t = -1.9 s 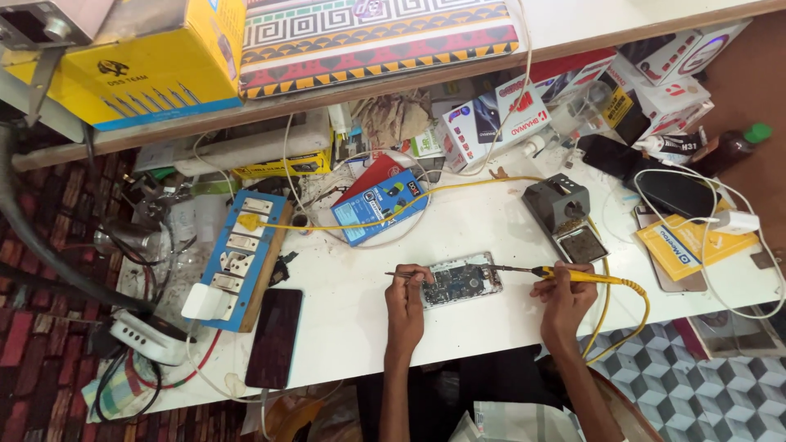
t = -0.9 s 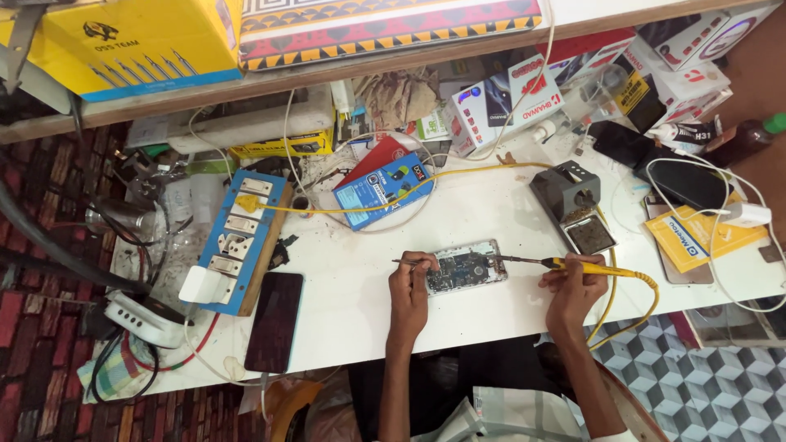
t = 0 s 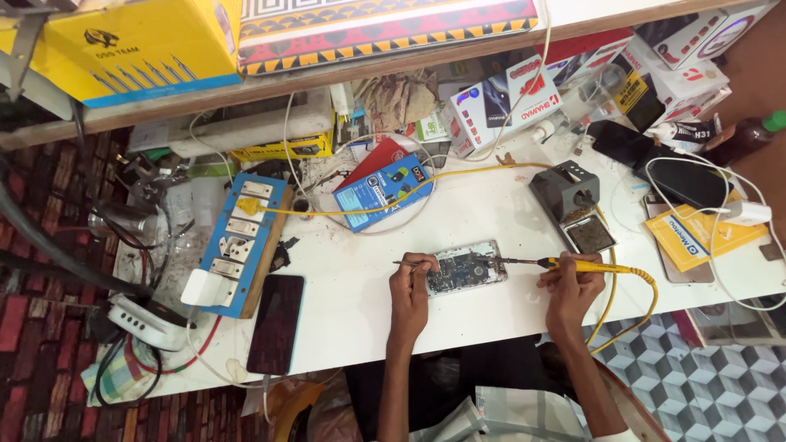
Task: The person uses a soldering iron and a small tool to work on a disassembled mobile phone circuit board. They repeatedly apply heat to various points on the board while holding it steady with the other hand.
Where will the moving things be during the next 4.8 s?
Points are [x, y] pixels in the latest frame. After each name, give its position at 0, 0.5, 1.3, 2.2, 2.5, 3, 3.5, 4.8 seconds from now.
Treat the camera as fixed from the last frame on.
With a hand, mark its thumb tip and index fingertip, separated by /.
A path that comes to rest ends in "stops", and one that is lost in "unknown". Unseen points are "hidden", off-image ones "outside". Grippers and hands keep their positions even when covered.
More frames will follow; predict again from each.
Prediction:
yellow soldering iron: [562, 264] [564, 261] [565, 264] [578, 264] [579, 264] [581, 267] [578, 265] [559, 263]
thin metal tweezers: [414, 264] [416, 263] [415, 263] hidden hidden hidden hidden [432, 282]
left hand: [425, 260]/[435, 264] [425, 260]/[436, 263] [426, 260]/[436, 261] [462, 272]/[414, 265] [441, 280]/[421, 262] [436, 266]/[443, 239] [442, 264]/[408, 249] [437, 268]/[447, 260]
right hand: [566, 252]/[564, 259] [568, 251]/[566, 257] [569, 253]/[568, 260] [584, 254]/[583, 264] [585, 254]/[586, 264] [588, 254]/[588, 265] [585, 253]/[586, 263] [558, 249]/[558, 259]

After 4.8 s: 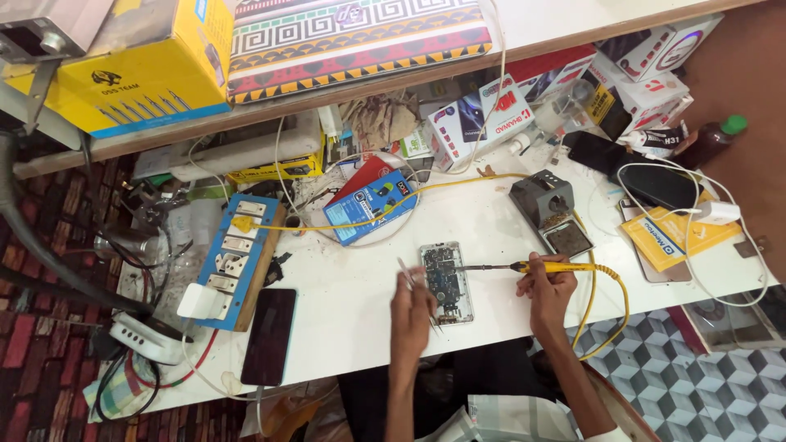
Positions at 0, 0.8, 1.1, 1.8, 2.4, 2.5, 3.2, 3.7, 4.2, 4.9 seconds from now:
thin metal tweezers: [415, 289] [411, 255] [412, 266] [412, 260] [420, 265] [419, 267] [413, 266] stops
left hand: [419, 275]/[430, 268] [415, 251]/[427, 251] [417, 260]/[430, 267] [416, 255]/[432, 258] [425, 262]/[438, 261] [424, 261]/[439, 260] [418, 261]/[433, 261] [419, 268]/[433, 264] stops

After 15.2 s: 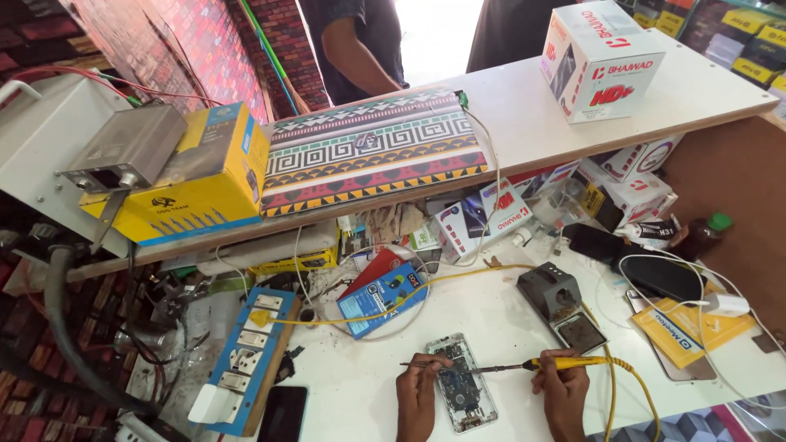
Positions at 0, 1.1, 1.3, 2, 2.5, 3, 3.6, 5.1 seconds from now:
yellow soldering iron: [547, 363] [553, 362] [555, 364] [556, 363] [560, 369] [559, 372] [559, 368] [569, 364]
left hand: [434, 360]/[446, 366] [436, 362]/[447, 364] [436, 363]/[448, 366] [433, 363]/[446, 366] [437, 365]/[449, 367] [435, 364]/[447, 366] [441, 360]/[447, 365] [425, 360]/[432, 356]
right hand: [545, 352]/[544, 358] [554, 353]/[552, 355] [556, 352]/[555, 355] [556, 353]/[556, 358] [561, 359]/[560, 361] [560, 360]/[559, 363] [559, 355]/[561, 361] [572, 349]/[566, 359]

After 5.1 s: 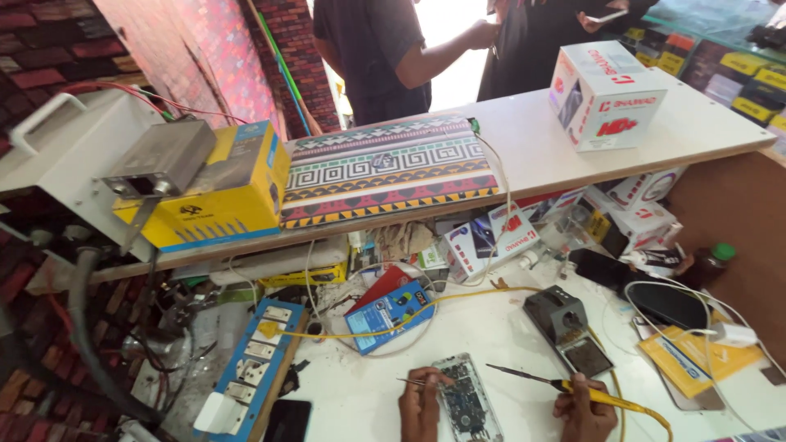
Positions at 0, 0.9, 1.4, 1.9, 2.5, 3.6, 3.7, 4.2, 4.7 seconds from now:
yellow soldering iron: [575, 389] [564, 392] [558, 392] [554, 388] [559, 384] [554, 383] stops
left hand: [432, 378]/[438, 375] [419, 363]/[430, 366] [424, 371]/[431, 359] [428, 369]/[441, 369] [429, 372]/[440, 374] [430, 366]/[442, 369] stops
right hand: [578, 374]/[572, 385] [564, 379]/[560, 389] [554, 379]/[553, 390] [551, 375]/[549, 387] [561, 371]/[554, 381] [552, 369]/[549, 380] stops

